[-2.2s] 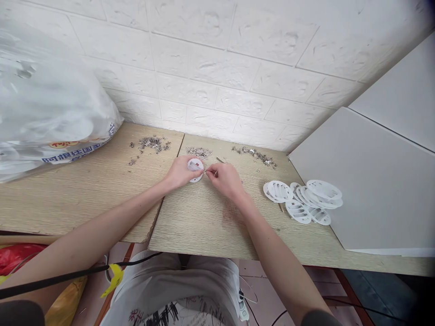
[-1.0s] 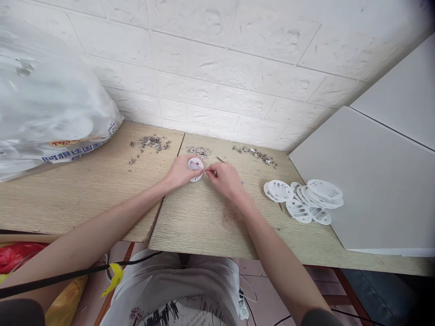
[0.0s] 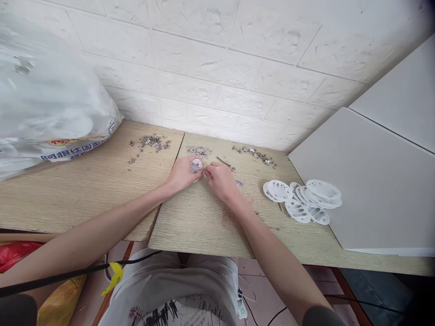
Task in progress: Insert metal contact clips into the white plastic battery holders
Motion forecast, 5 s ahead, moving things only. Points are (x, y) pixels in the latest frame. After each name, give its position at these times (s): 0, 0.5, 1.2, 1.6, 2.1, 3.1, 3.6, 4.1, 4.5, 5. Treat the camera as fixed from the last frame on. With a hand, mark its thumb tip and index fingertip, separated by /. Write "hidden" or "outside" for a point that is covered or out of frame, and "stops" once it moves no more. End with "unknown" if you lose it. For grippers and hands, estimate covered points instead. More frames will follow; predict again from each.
round white plastic battery holder: (196, 167) (197, 167) (199, 166) (199, 166) (202, 167) stops
small screwdriver with translucent handle: (223, 176) (222, 177) (213, 171) (214, 171) (213, 172) hidden hidden (218, 170) stops
left hand: (201, 172)/(203, 168) (200, 173)/(204, 169) (204, 174)/(206, 162) (199, 175)/(204, 159) (202, 175)/(208, 161) (204, 179)/(212, 165) (205, 178)/(210, 162) (199, 171)/(202, 159) (200, 170)/(203, 161) (202, 172)/(205, 163)

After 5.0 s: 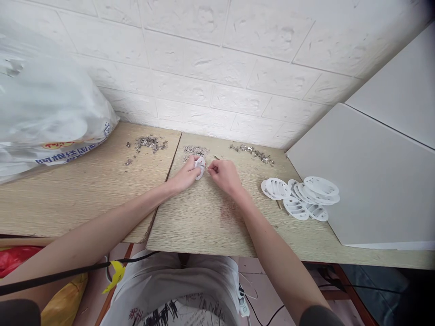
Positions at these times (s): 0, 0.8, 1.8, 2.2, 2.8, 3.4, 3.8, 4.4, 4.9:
round white plastic battery holder: (200, 168) (198, 168) (199, 167) (185, 201) (186, 204) (204, 178) (202, 174) (200, 166) (198, 161)
small screwdriver with translucent handle: (213, 169) (216, 166) (216, 165) (230, 158) hidden hidden (221, 155) (222, 158) (221, 159)
small metal contact clip: hidden hidden hidden hidden hidden (239, 149) (206, 156) stops
left hand: (199, 172)/(202, 163) (198, 170)/(202, 160) (196, 159)/(199, 159) (187, 193)/(189, 196) (186, 197)/(191, 196) (204, 172)/(203, 170) (202, 169)/(202, 167) (202, 165)/(204, 160) (197, 158)/(201, 159)
right hand: (212, 171)/(208, 174) (211, 165)/(209, 168) (203, 161)/(202, 160) (222, 151)/(219, 147) (240, 146)/(231, 144) (242, 150)/(238, 151) (207, 155)/(207, 156) (208, 156)/(206, 154) (204, 157)/(205, 159)

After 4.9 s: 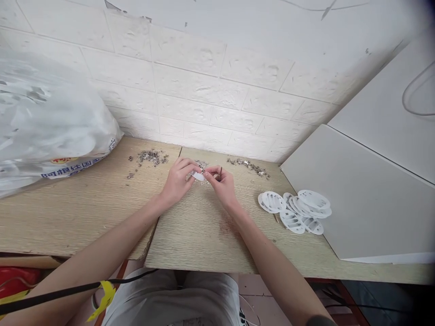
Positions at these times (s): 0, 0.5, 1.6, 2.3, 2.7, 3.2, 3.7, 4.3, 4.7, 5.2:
round white plastic battery holder: (198, 175) (196, 175) (198, 177) (202, 186) (202, 186) (201, 186) (201, 189) (200, 187) stops
left hand: (197, 172)/(201, 174) (195, 170)/(201, 173) (197, 175)/(197, 165) (204, 183)/(206, 179) (204, 183)/(206, 181) (205, 182)/(205, 181) (206, 180)/(205, 184) (207, 177)/(205, 181) stops

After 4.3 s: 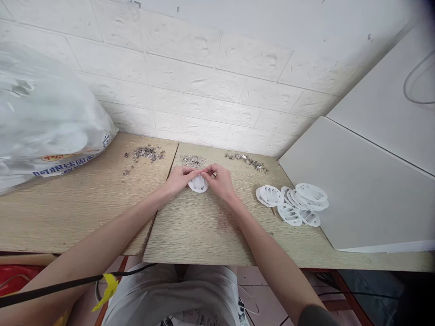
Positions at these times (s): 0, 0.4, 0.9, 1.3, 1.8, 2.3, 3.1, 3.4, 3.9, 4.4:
round white plastic battery holder: (198, 182) (198, 180) (198, 179) (198, 182) (199, 181) (200, 182) (199, 182) (203, 167) (199, 164) (199, 166)
small screwdriver with translucent handle: hidden hidden hidden hidden hidden (213, 167) (214, 166) (223, 166) (212, 170) (214, 174)
left hand: (204, 172)/(203, 176) (203, 169)/(202, 174) (202, 169)/(201, 174) (203, 171)/(201, 176) (203, 170)/(203, 174) (206, 173)/(206, 174) (206, 175)/(204, 168) (203, 169)/(205, 161) (198, 161)/(200, 159) (201, 165)/(201, 158)
right hand: (203, 173)/(201, 174) (204, 172)/(203, 174) (203, 170)/(202, 171) (203, 173)/(200, 174) (204, 172)/(203, 173) (203, 173)/(206, 170) (203, 174)/(204, 171) (210, 166)/(212, 165) (209, 164)/(208, 171) (209, 172)/(207, 178)

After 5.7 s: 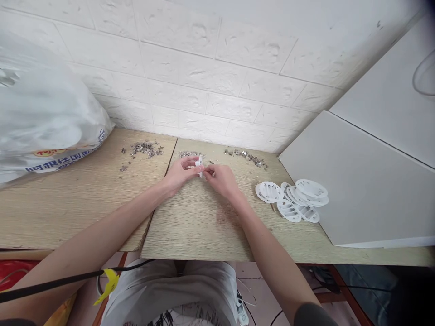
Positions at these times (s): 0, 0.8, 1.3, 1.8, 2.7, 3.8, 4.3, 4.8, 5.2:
round white plastic battery holder: (199, 166) (201, 161) (198, 168) (199, 168) (199, 185) (198, 187) (200, 169) (192, 169) (193, 170)
small screwdriver with translucent handle: (212, 173) (221, 178) (214, 169) (216, 175) (219, 186) (221, 187) (220, 180) (208, 176) (208, 177)
left hand: (205, 166)/(200, 159) (202, 163)/(203, 153) (201, 166)/(195, 163) (203, 167)/(201, 167) (200, 181)/(201, 180) (202, 179)/(199, 180) (199, 157)/(204, 164) (196, 153)/(197, 165) (197, 154)/(197, 167)
right hand: (206, 172)/(204, 177) (207, 163)/(208, 170) (203, 165)/(204, 166) (204, 166)/(202, 167) (203, 182)/(206, 181) (202, 180)/(203, 179) (204, 166)/(207, 168) (203, 173)/(204, 183) (203, 174)/(201, 181)

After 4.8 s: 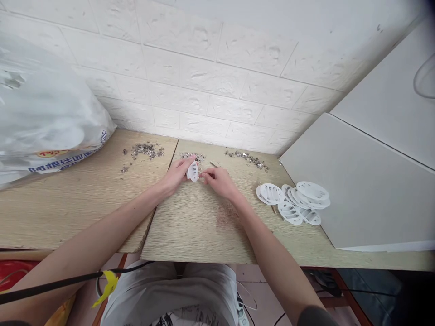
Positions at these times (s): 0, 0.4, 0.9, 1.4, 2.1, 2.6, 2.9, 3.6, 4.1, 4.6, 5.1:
round white plastic battery holder: (193, 170) (194, 172) (194, 174) (194, 175) (197, 171) (199, 170) (199, 168) (200, 192) (199, 192) (200, 193) (199, 186)
small screwdriver with translucent handle: (208, 177) (208, 178) (214, 181) (215, 181) (213, 171) (213, 168) (215, 175) (219, 188) (218, 187) (217, 188) (222, 187)
left hand: (197, 155)/(198, 166) (197, 155)/(198, 168) (203, 159)/(199, 170) (202, 158)/(199, 170) (202, 166)/(198, 165) (202, 169)/(201, 171) (202, 168)/(201, 169) (201, 186)/(202, 186) (202, 187)/(202, 188) (201, 188)/(201, 188) (205, 175)/(203, 178)
right hand: (204, 174)/(204, 184) (203, 176)/(202, 182) (204, 177)/(204, 185) (203, 176)/(202, 184) (204, 167)/(206, 167) (207, 169)/(206, 172) (207, 169)/(204, 170) (205, 187)/(204, 188) (206, 188)/(205, 188) (206, 188)/(206, 187) (203, 181)/(205, 181)

